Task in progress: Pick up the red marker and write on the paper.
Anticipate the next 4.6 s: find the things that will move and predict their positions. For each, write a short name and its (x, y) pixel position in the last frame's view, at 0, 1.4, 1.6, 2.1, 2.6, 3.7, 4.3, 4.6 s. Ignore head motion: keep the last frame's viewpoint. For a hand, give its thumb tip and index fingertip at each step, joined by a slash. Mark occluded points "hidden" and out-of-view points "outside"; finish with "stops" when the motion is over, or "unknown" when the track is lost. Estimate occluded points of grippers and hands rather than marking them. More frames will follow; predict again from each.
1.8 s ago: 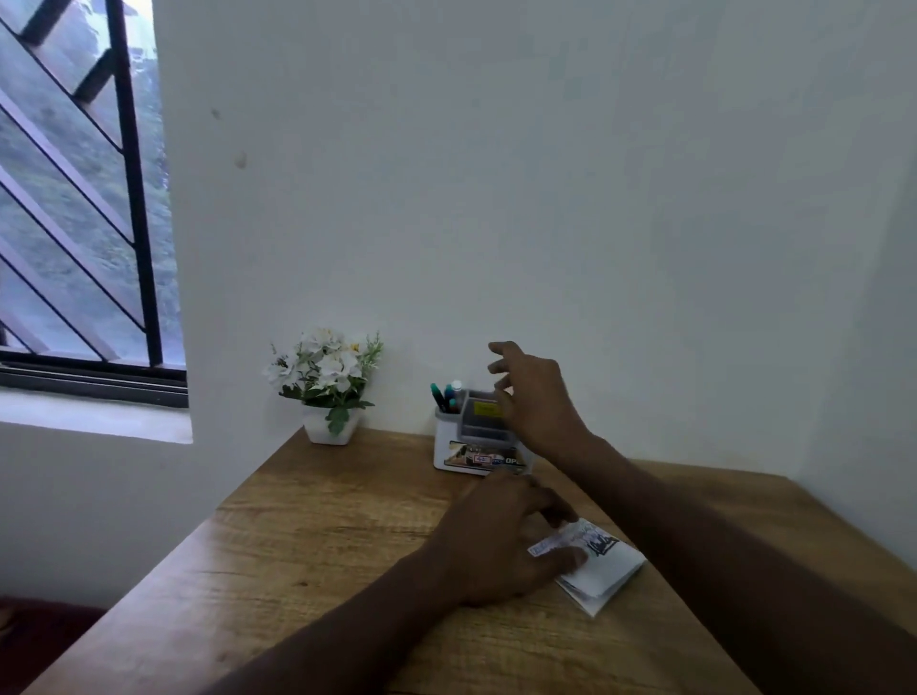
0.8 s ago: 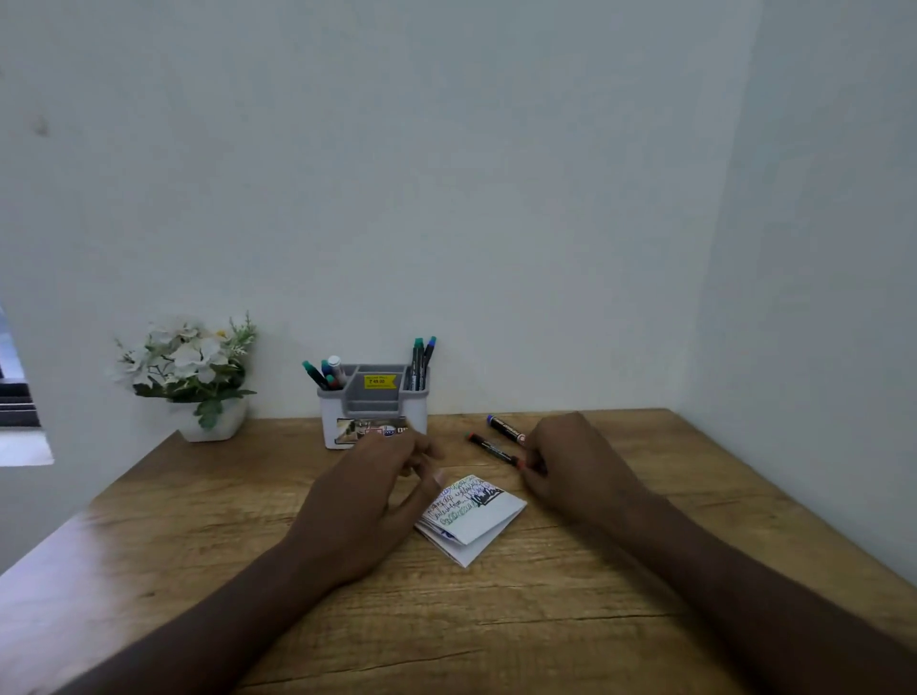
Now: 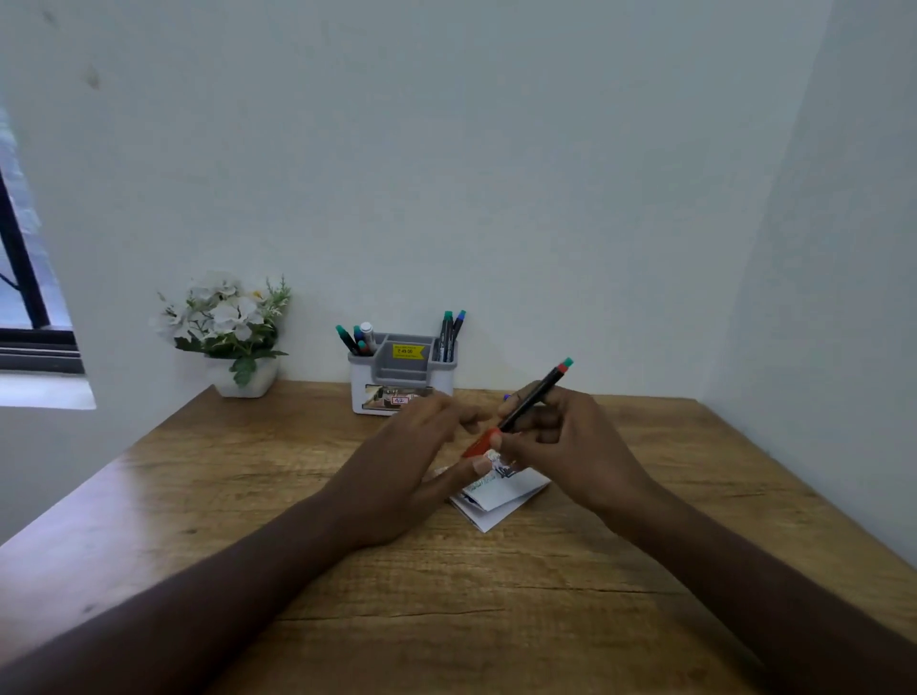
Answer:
red marker with black barrel: (523, 406) (594, 353) (557, 410) (562, 460) (552, 467) (547, 468) stops
red marker cap: (480, 444) (426, 476) hidden hidden hidden hidden hidden hidden
left hand: (486, 451)/(492, 414) (474, 478)/(491, 445) (471, 484)/(486, 455) (474, 482)/(482, 458) stops
right hand: (496, 439)/(501, 419) (583, 345)/(568, 365) (526, 435)/(529, 420) (514, 486)/(506, 483) (503, 491)/(500, 494) (497, 491)/(494, 497) stops

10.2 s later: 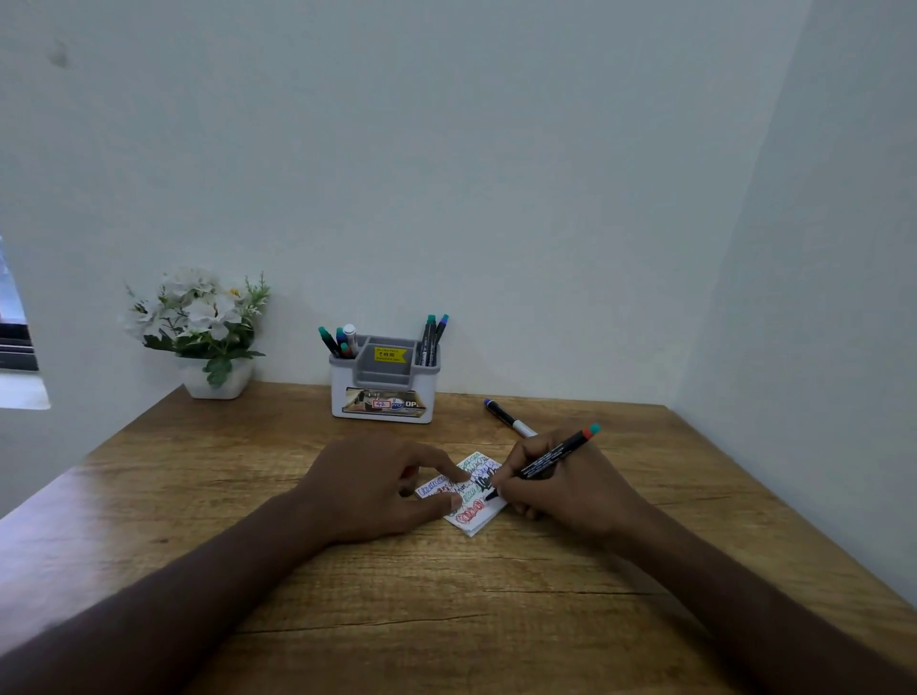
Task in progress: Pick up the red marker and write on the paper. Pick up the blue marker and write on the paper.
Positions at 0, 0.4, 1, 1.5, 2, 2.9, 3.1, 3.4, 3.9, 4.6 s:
red marker with black barrel: (545, 461) (544, 461) (548, 458) (552, 459) (597, 414) (553, 425) (537, 434) (523, 440) (509, 376) (368, 323)
red marker cap: hidden hidden hidden hidden (420, 435) (453, 435) (458, 442) (460, 453) (460, 393) hidden
left hand: (461, 491)/(465, 465) (460, 490)/(466, 462) (460, 491)/(466, 463) (461, 491)/(467, 462) (431, 446)/(447, 420) (451, 445)/(470, 445) (452, 448)/(473, 440) (458, 453)/(467, 468) (456, 480)/(458, 445) (448, 475)/(453, 449)
right hand: (502, 482)/(501, 488) (503, 483)/(503, 489) (503, 480)/(504, 487) (507, 477)/(509, 485) (540, 419)/(542, 409) (520, 428)/(520, 424) (511, 439)/(507, 432) (487, 444)/(486, 436) (502, 376)/(504, 372) (391, 305)/(402, 303)

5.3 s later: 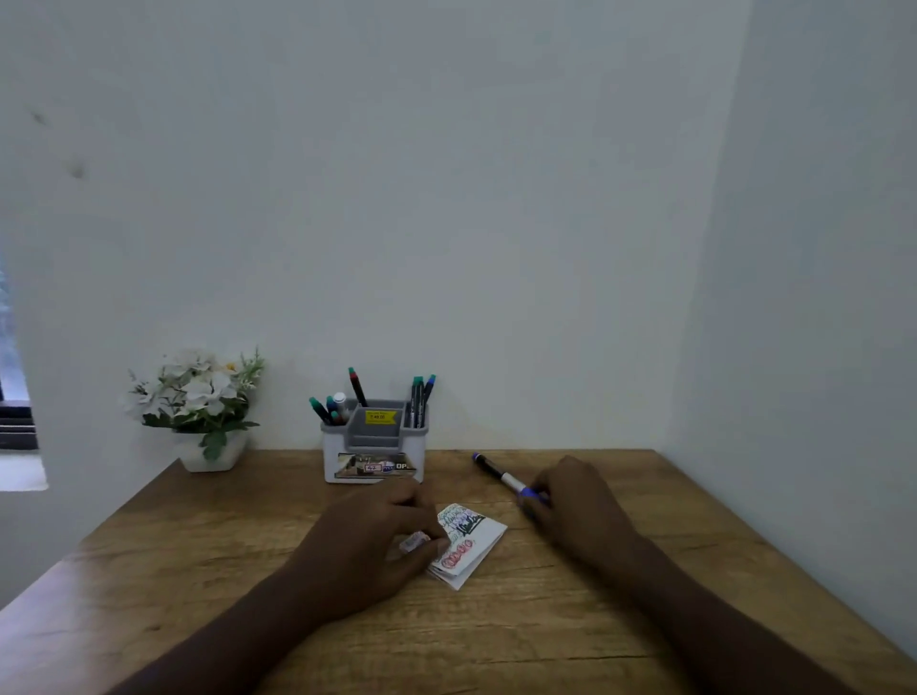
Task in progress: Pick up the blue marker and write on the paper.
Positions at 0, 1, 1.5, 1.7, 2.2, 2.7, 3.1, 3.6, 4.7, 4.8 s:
blue marker with black and silver barrel: (509, 480) (466, 485) (464, 477) (462, 473) (517, 483) (500, 499) (505, 499) (513, 496) (525, 487) (517, 489)
left hand: (448, 543)/(449, 534) (441, 494)/(448, 484) (442, 488)/(460, 471) (440, 484)/(462, 457) (470, 563)/(465, 514) stops
right hand: (523, 492)/(537, 495) (449, 492)/(451, 480) (451, 484)/(447, 477) (455, 479)/(445, 473) (502, 503)/(504, 497) (482, 512)/(484, 513) (488, 510)/(488, 515) (491, 503)/(494, 510) (501, 496)/(505, 501) (497, 497)/(500, 500)

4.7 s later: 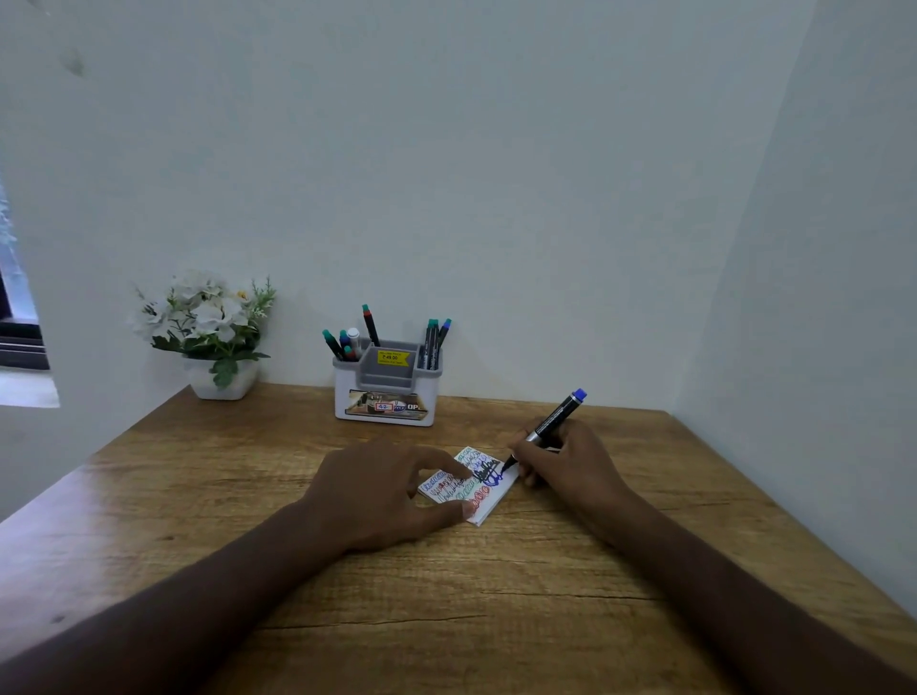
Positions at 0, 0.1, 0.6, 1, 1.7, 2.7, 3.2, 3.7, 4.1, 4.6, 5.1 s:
blue marker with black and silver barrel: (545, 428) (536, 429) (551, 427) (545, 423) (523, 442) (545, 432) (576, 406) (559, 406) (538, 405) (521, 417) (499, 418)
blue marker cap: hidden hidden hidden hidden hidden hidden hidden (419, 435) (437, 443) stops
left hand: (478, 499)/(469, 458) (476, 498)/(470, 457) (480, 500)/(471, 457) (479, 498)/(470, 456) (476, 498)/(469, 458) (477, 498)/(470, 460) (475, 491)/(468, 454) (419, 445)/(447, 424) (445, 455)/(456, 412) (448, 455)/(466, 416) (457, 455)/(450, 461)
right hand: (513, 441)/(516, 447) (508, 442)/(511, 445) (521, 442)/(525, 447) (511, 445)/(512, 453) (487, 466)/(494, 474) (512, 451)/(516, 460) (544, 417)/(543, 419) (536, 409)/(522, 407) (522, 409)/(516, 405) (504, 424)/(501, 416) (482, 430)/(476, 422)

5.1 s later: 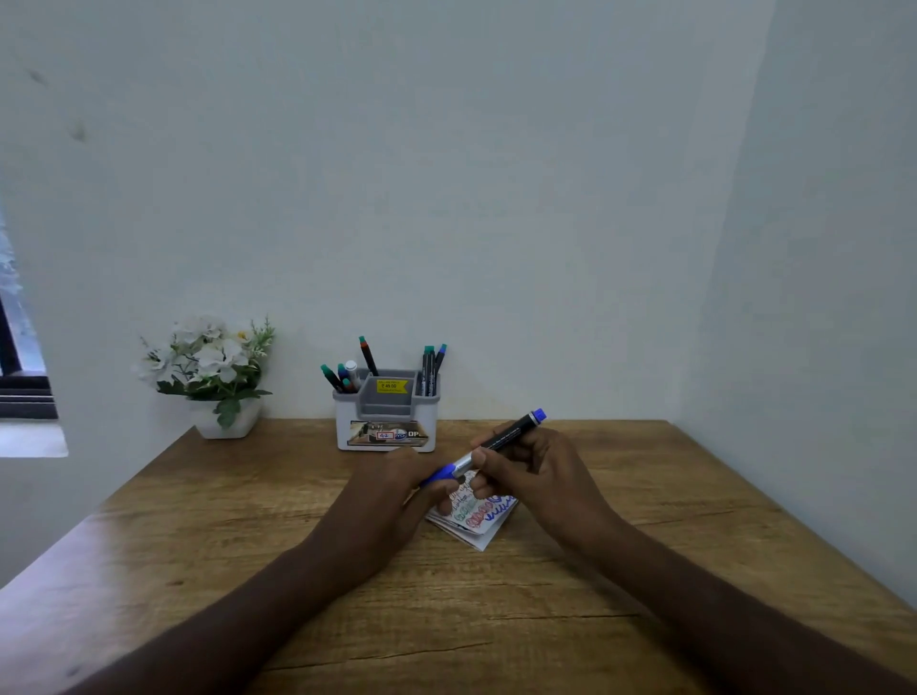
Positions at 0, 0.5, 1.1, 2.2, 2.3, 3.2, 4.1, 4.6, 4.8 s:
blue marker with black and silver barrel: (493, 444) (504, 424) (406, 336) (372, 374) stops
blue marker cap: (441, 474) (458, 451) (398, 373) hidden hidden hidden hidden hidden hidden
left hand: (459, 481)/(453, 488) (475, 516)/(457, 453) (454, 502)/(452, 467) (446, 501)/(461, 474) (445, 499)/(460, 475) (455, 509)/(439, 459) (452, 508)/(427, 472) (450, 498)/(418, 459) (452, 501)/(419, 455)
right hand: (481, 454)/(475, 447) (495, 431)/(506, 397) (400, 344)/(410, 289) (496, 499)/(494, 464) (491, 507)/(494, 473) (493, 499)/(502, 462) (488, 474)/(509, 454) stops

